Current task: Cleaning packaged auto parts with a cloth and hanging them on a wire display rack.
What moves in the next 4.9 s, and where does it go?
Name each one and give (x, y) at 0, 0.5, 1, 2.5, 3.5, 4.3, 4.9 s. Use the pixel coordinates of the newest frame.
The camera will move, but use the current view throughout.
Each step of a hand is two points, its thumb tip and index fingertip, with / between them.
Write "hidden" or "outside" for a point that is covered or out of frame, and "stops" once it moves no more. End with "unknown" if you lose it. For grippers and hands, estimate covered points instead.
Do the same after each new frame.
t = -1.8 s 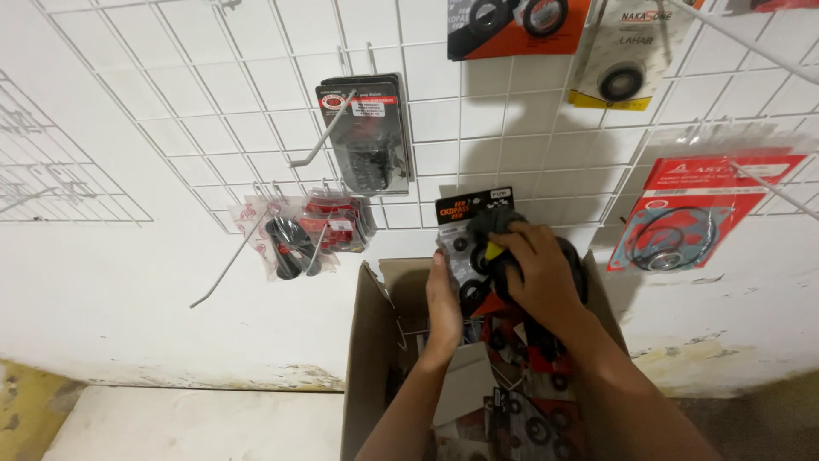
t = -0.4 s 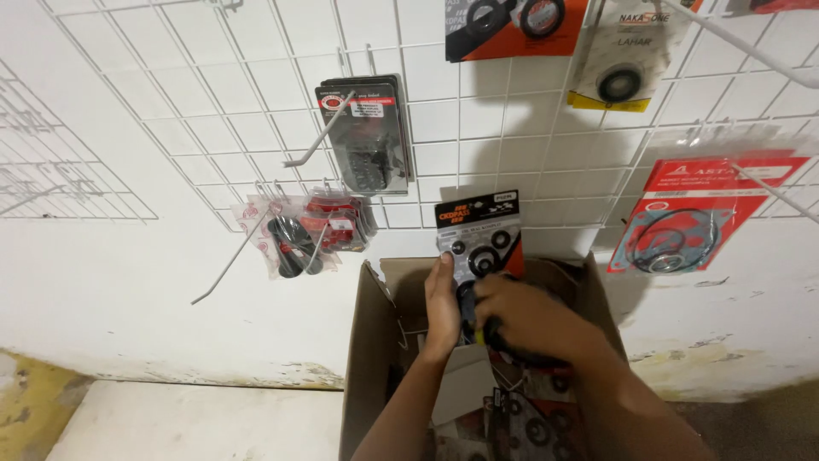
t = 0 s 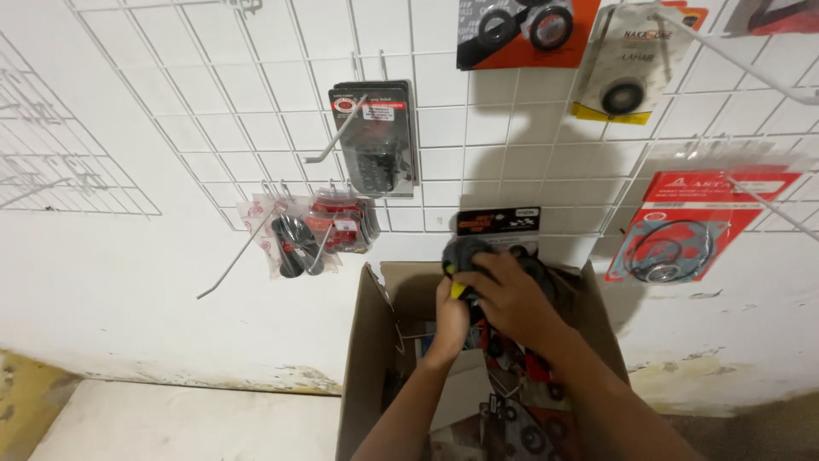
dark gray and yellow cloth: (471, 266) (491, 253) (524, 233) (528, 233) (505, 246) (519, 239) (475, 276)
left hand: (453, 272)/(475, 267) (469, 271)/(483, 258) (475, 273)/(481, 258) (471, 275)/(485, 263) (470, 272)/(484, 263) (464, 264)/(475, 253) (441, 259)/(461, 246)
right hand: (489, 291)/(456, 273) (509, 275)/(485, 256) (532, 259)/(520, 223) (540, 252)/(533, 217) (517, 268)/(499, 243) (527, 259)/(518, 236) (493, 283)/(462, 286)

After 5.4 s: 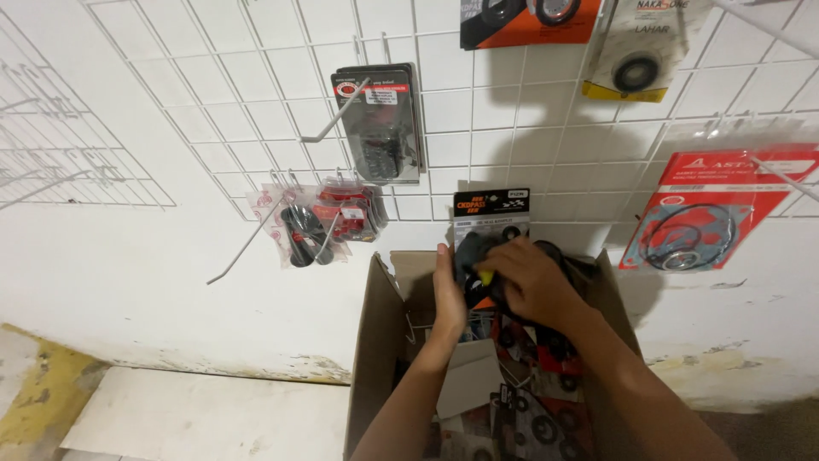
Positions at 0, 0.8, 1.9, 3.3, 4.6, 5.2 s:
black and orange oil seal package: (491, 247) (480, 244) (474, 242) (499, 253) (515, 257) (493, 248)
dark gray and yellow cloth: (484, 262) (496, 253) (525, 285) (501, 252) (501, 246) (491, 254)
left hand: (438, 235)/(471, 230) (447, 238)/(449, 231) (440, 241)/(453, 228) (465, 251)/(482, 244) (476, 251)/(494, 243) (444, 235)/(470, 226)
right hand: (506, 268)/(479, 266) (516, 250)/(490, 251) (536, 271)/(508, 271) (506, 253)/(494, 218) (510, 250)/(488, 222) (514, 251)/(479, 246)

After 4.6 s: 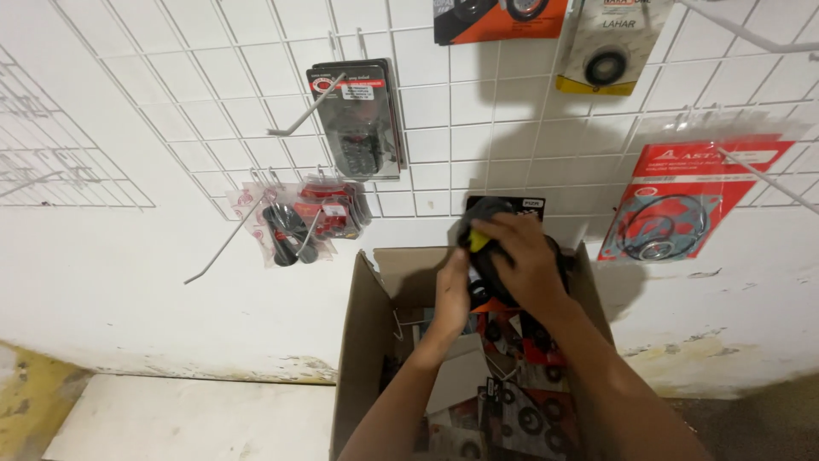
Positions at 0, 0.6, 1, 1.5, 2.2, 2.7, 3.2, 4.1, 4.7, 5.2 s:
black and orange oil seal package: (500, 254) (479, 246) (469, 242) (456, 234) (459, 232) (450, 231) (459, 236) (505, 250) (500, 249) (498, 250)
dark gray and yellow cloth: (486, 243) (477, 251) (482, 261) (501, 278) (490, 310) (499, 286) (475, 261) (502, 242) (497, 239) (523, 246)
left hand: (462, 248)/(481, 240) (430, 233)/(457, 225) (438, 239)/(446, 229) (428, 240)/(426, 224) (432, 238)/(431, 220) (425, 237)/(424, 218) (434, 241)/(437, 223) (471, 260)/(482, 246) (465, 258)/(478, 250) (464, 258)/(483, 256)
right hand: (496, 247)/(473, 219) (499, 248)/(464, 244) (502, 268)/(477, 256) (510, 267)/(496, 250) (485, 289)/(459, 267) (502, 273)/(476, 238) (479, 262)/(466, 234) (515, 246)/(507, 212) (509, 253)/(499, 222) (524, 237)/(526, 208)

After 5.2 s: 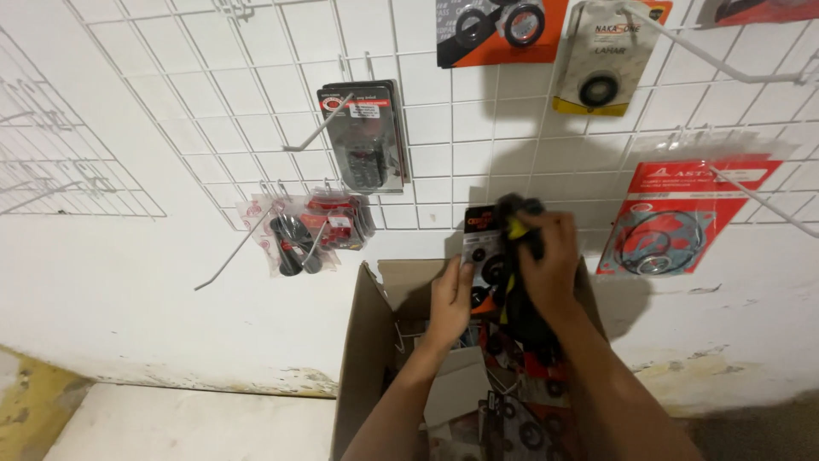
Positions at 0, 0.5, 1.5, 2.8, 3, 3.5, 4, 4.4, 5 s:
black and orange oil seal package: (495, 260) (484, 255) (491, 257) (486, 255) (466, 245) (464, 248) (466, 244) (473, 245) (482, 259)
dark gray and yellow cloth: (520, 256) (510, 253) (482, 255) (510, 235) (515, 244) (500, 305) (480, 336) (497, 329) (492, 280)
left hand: (462, 267)/(480, 266) (455, 259)/(475, 264) (456, 261)/(476, 264) (458, 259)/(476, 257) (438, 246)/(445, 232) (436, 254)/(442, 239) (439, 252)/(443, 236) (436, 257)/(441, 240) (455, 261)/(460, 243)
right hand: (521, 247)/(522, 220) (521, 254)/(506, 230) (501, 256)/(472, 243) (525, 247)/(502, 216) (527, 246)/(504, 221) (510, 280)/(486, 265) (478, 308)/(472, 303) (491, 314)/(466, 275) (502, 260)/(486, 220)

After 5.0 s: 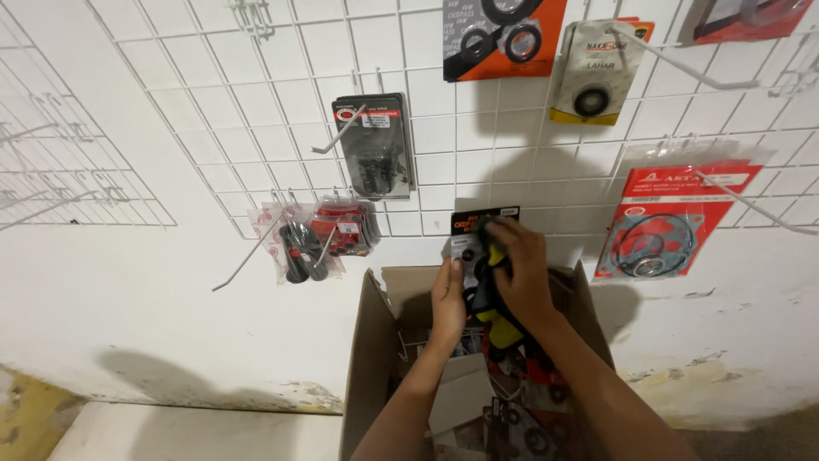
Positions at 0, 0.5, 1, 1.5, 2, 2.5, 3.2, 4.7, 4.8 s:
black and orange oil seal package: (482, 261) (488, 262) (488, 264) (497, 264) (506, 258) (495, 259) (504, 260) (494, 257) (494, 258)
dark gray and yellow cloth: (493, 279) (500, 266) (493, 272) (481, 269) (472, 269) (503, 272) (487, 266) (516, 262) (517, 262)
left hand: (457, 263)/(462, 247) (460, 265)/(476, 255) (460, 263)/(474, 256) (463, 264)/(475, 255) (463, 270)/(479, 261) (467, 260)/(482, 246) (464, 263)/(481, 253) (465, 257)/(483, 264) (466, 257)/(483, 265)
right hand: (502, 261)/(486, 222) (514, 252)/(505, 217) (506, 260)/(498, 222) (491, 278)/(476, 239) (485, 283)/(465, 257) (520, 259)/(502, 223) (504, 276)/(473, 252) (525, 259)/(507, 220) (528, 256)/(512, 218)

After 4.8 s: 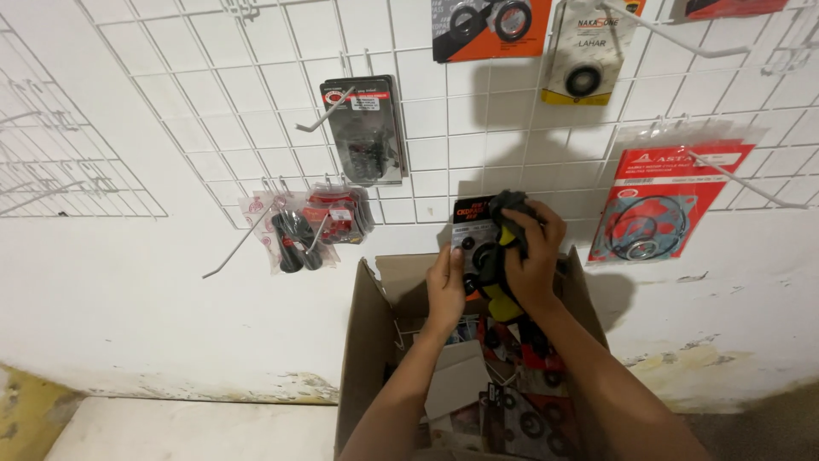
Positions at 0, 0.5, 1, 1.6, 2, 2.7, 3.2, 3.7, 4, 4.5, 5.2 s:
dark gray and yellow cloth: (507, 252) (489, 255) (477, 254) (495, 257) (507, 254) (482, 254) (489, 255) (508, 252) (472, 252) (492, 240) (469, 260)
left hand: (455, 248)/(473, 256) (456, 251)/(473, 246) (454, 253)/(470, 247) (456, 251)/(472, 252) (457, 252)/(474, 253) (456, 252)/(475, 254) (455, 252)/(470, 251) (453, 252)/(472, 254) (455, 258)/(471, 250) (449, 247)/(464, 240) (441, 249)/(455, 242)
right hand: (518, 246)/(501, 209) (502, 257)/(480, 225) (494, 264)/(466, 238) (505, 252)/(485, 220) (519, 240)/(509, 204) (496, 266)/(473, 233) (503, 259)/(479, 225) (519, 250)/(505, 212) (492, 265)/(462, 241) (505, 253)/(486, 240) (484, 268)/(468, 264)

